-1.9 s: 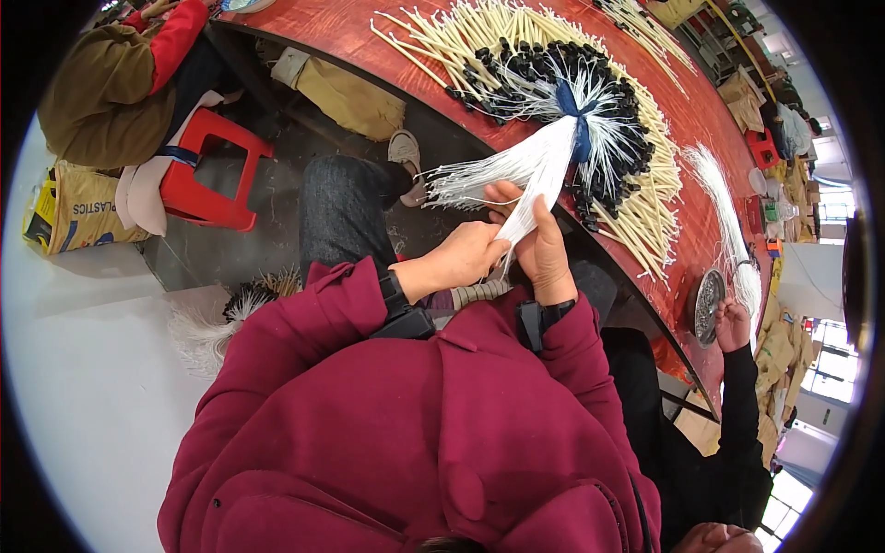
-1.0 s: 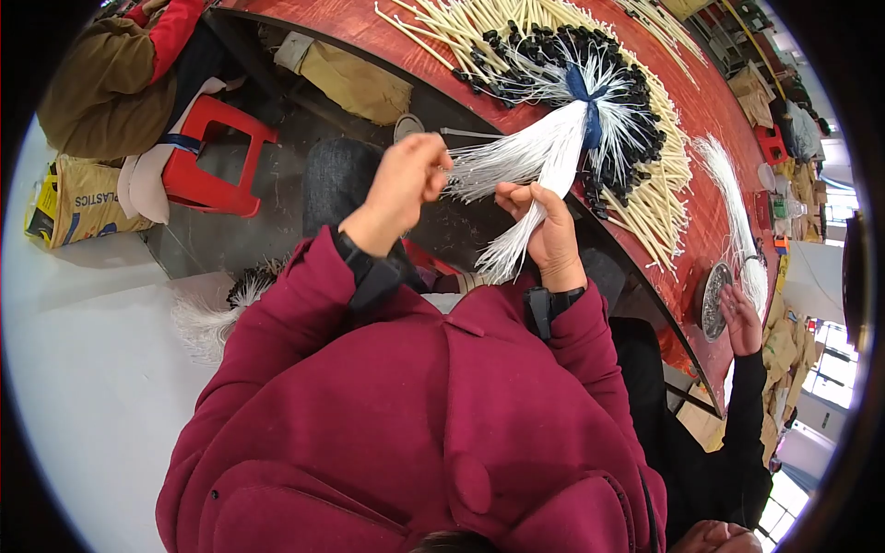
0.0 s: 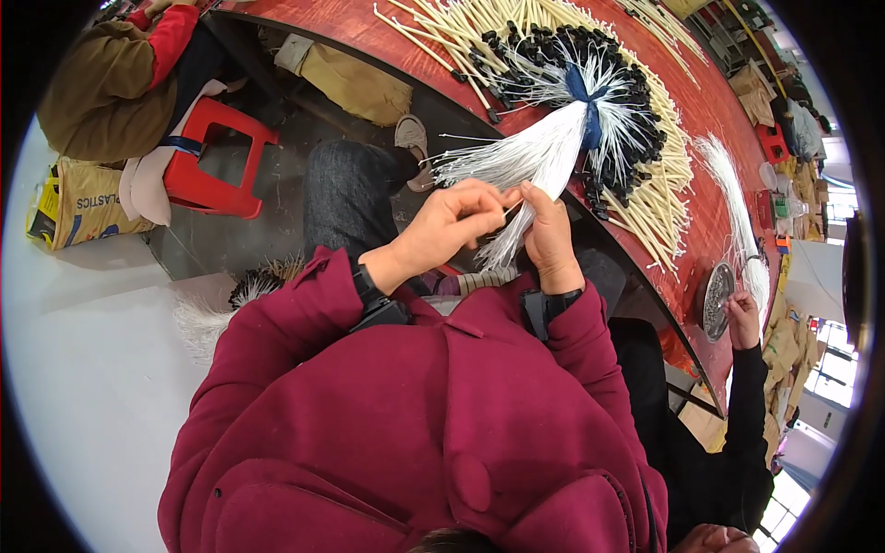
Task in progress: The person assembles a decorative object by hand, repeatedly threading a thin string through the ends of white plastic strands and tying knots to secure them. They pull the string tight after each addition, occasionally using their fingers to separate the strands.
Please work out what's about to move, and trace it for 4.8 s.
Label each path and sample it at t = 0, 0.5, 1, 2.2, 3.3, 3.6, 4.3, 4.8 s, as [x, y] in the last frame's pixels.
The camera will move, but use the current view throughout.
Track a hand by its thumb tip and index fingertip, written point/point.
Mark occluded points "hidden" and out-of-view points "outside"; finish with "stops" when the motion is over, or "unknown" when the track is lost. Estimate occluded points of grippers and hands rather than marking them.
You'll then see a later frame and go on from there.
left hand: [502, 216]/[506, 216] [492, 199]/[495, 193] [504, 194]/[501, 198] [486, 186]/[483, 184] [483, 181]/[479, 177] [488, 216]/[481, 219] [501, 209]/[501, 205] [506, 197]/[500, 197]
right hand: [528, 187]/[510, 191] [525, 187]/[514, 203] [524, 185]/[520, 205] [526, 187]/[526, 207] stops

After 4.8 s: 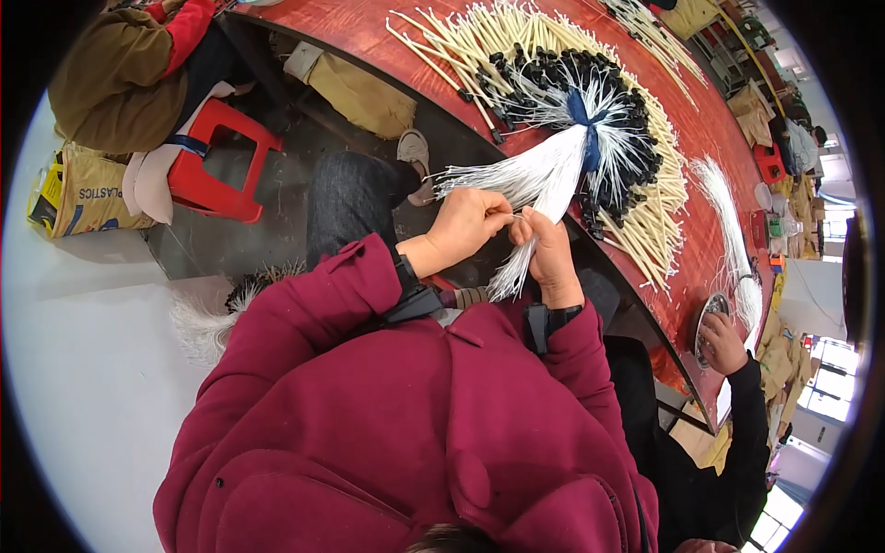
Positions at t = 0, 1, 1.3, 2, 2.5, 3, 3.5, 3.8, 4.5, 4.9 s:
left hand: [507, 215]/[502, 216] [501, 199]/[498, 212] [493, 204]/[488, 222] [492, 223]/[488, 229] [470, 198]/[468, 205] [511, 221]/[498, 222] [528, 236]/[523, 238] [527, 231]/[525, 237] [495, 248]/[494, 252] [519, 206]/[525, 212]
right hand: [528, 209]/[530, 230] [531, 210]/[535, 233] [528, 210]/[533, 229] [529, 212]/[535, 232] [526, 216]/[519, 232] [533, 216]/[499, 206] [542, 214]/[500, 200] [543, 214]/[501, 200] [534, 204]/[505, 208] [530, 202]/[514, 218]

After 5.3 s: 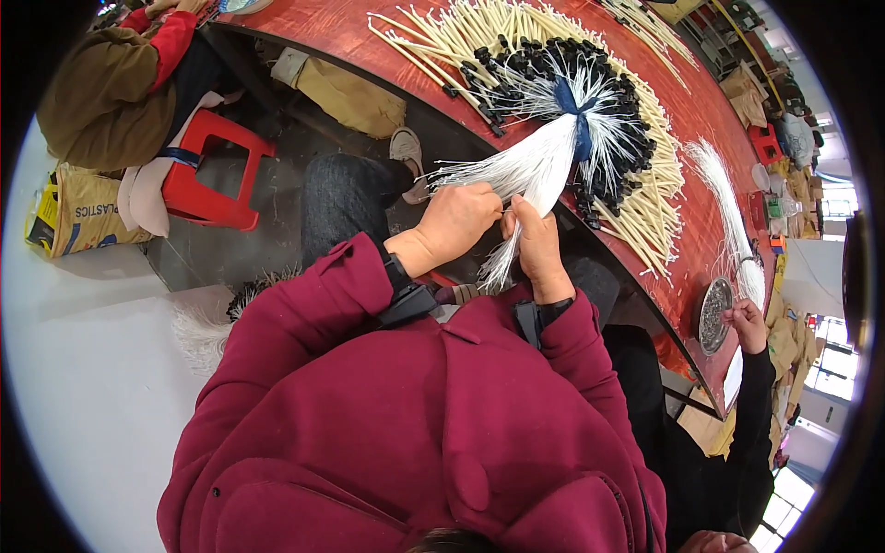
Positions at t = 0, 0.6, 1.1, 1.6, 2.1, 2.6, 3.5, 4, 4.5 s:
left hand: [496, 208]/[499, 201] [501, 213]/[497, 214] [489, 198]/[485, 199] [489, 192]/[498, 201] [494, 204]/[492, 213] [479, 200]/[479, 212] [471, 208]/[471, 218] [495, 231]/[490, 225] [513, 226]/[515, 227]
right hand: [517, 198]/[511, 220] [518, 198]/[513, 220] [517, 200]/[517, 225] [518, 201]/[520, 226] [518, 201]/[522, 229] [521, 201]/[527, 231] [521, 198]/[514, 224] [523, 197]/[497, 209] [527, 197]/[495, 201]

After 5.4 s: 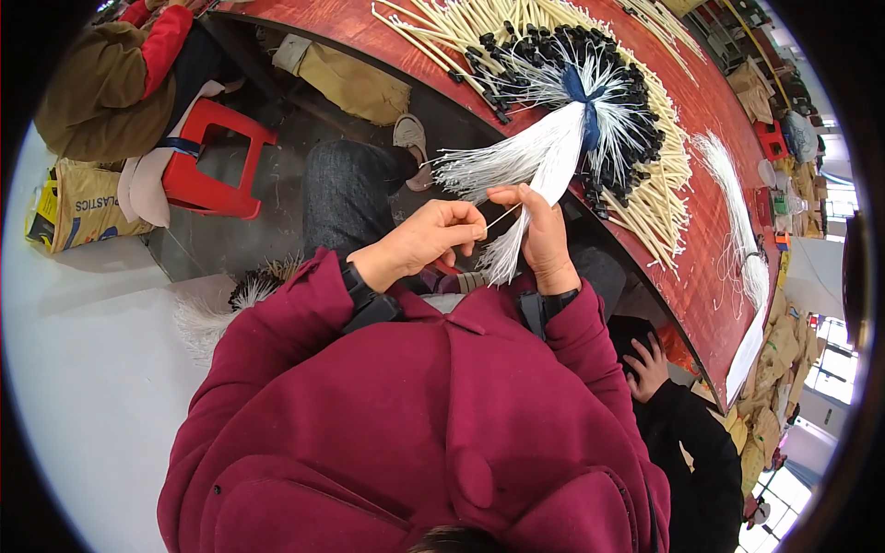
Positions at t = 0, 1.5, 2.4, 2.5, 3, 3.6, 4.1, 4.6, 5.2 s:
left hand: [486, 233]/[485, 237] [507, 203]/[502, 205] [501, 198]/[498, 209] [501, 199]/[498, 210] [486, 206]/[485, 212] [458, 185]/[461, 194] [511, 236]/[507, 241] [503, 216]/[504, 226] [511, 204]/[516, 212]
right hand: [528, 187]/[500, 194] [523, 187]/[515, 211] [523, 188]/[525, 214] [523, 189]/[525, 213] [525, 189]/[528, 213] [527, 187]/[518, 207] [528, 189]/[505, 205] [527, 189]/[500, 198] [526, 188]/[511, 202]

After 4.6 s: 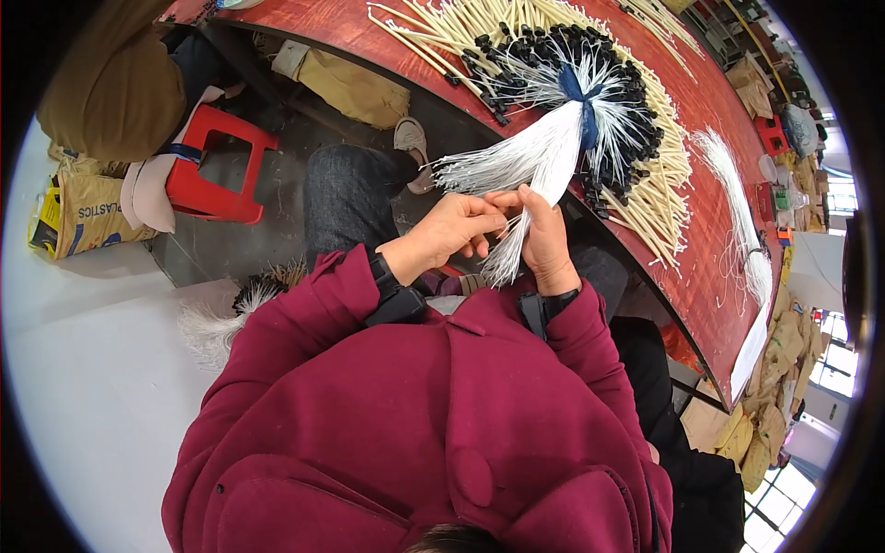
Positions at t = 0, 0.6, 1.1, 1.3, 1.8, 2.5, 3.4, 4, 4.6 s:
left hand: [503, 217]/[505, 227] [510, 205]/[516, 213] [500, 206]/[499, 201] [497, 209]/[495, 205] [502, 214]/[500, 213] [502, 217]/[496, 215] [508, 207]/[504, 209] [487, 196]/[487, 201] [486, 206]/[485, 215]
right hand: [527, 190]/[499, 200] [526, 189]/[511, 203] [520, 191]/[517, 209] [518, 192]/[517, 210] [520, 192]/[518, 209] [520, 192]/[518, 210] [521, 193]/[524, 217] stops

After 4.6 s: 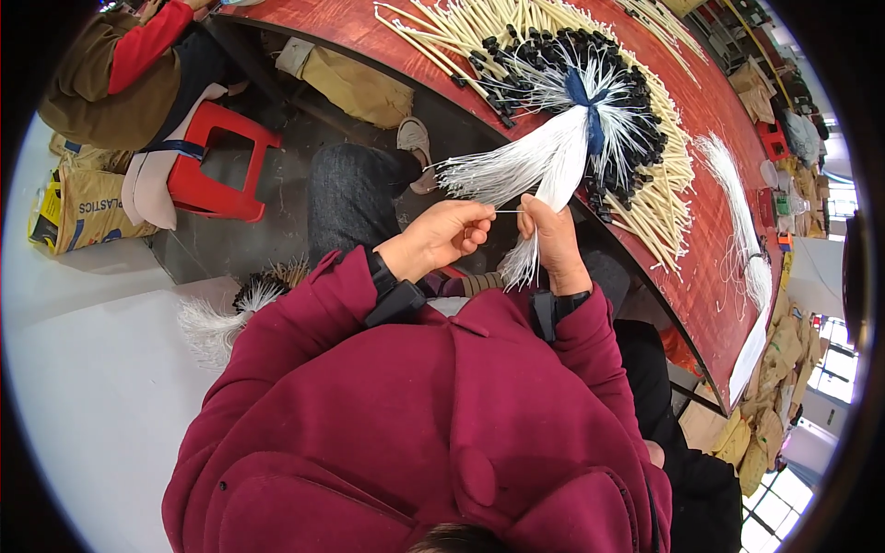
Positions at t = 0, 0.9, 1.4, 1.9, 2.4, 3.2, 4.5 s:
left hand: [490, 208]/[489, 217] [509, 241]/[503, 244] [524, 212]/[527, 214] [503, 213]/[503, 207] [509, 211]/[509, 211] [503, 204]/[499, 207] [492, 215]/[490, 225]
right hand: [526, 195]/[535, 218] [523, 191]/[512, 205] [523, 190]/[514, 207] [521, 194]/[518, 212] [518, 195]/[517, 211] [522, 195]/[519, 214] [525, 196]/[529, 212]

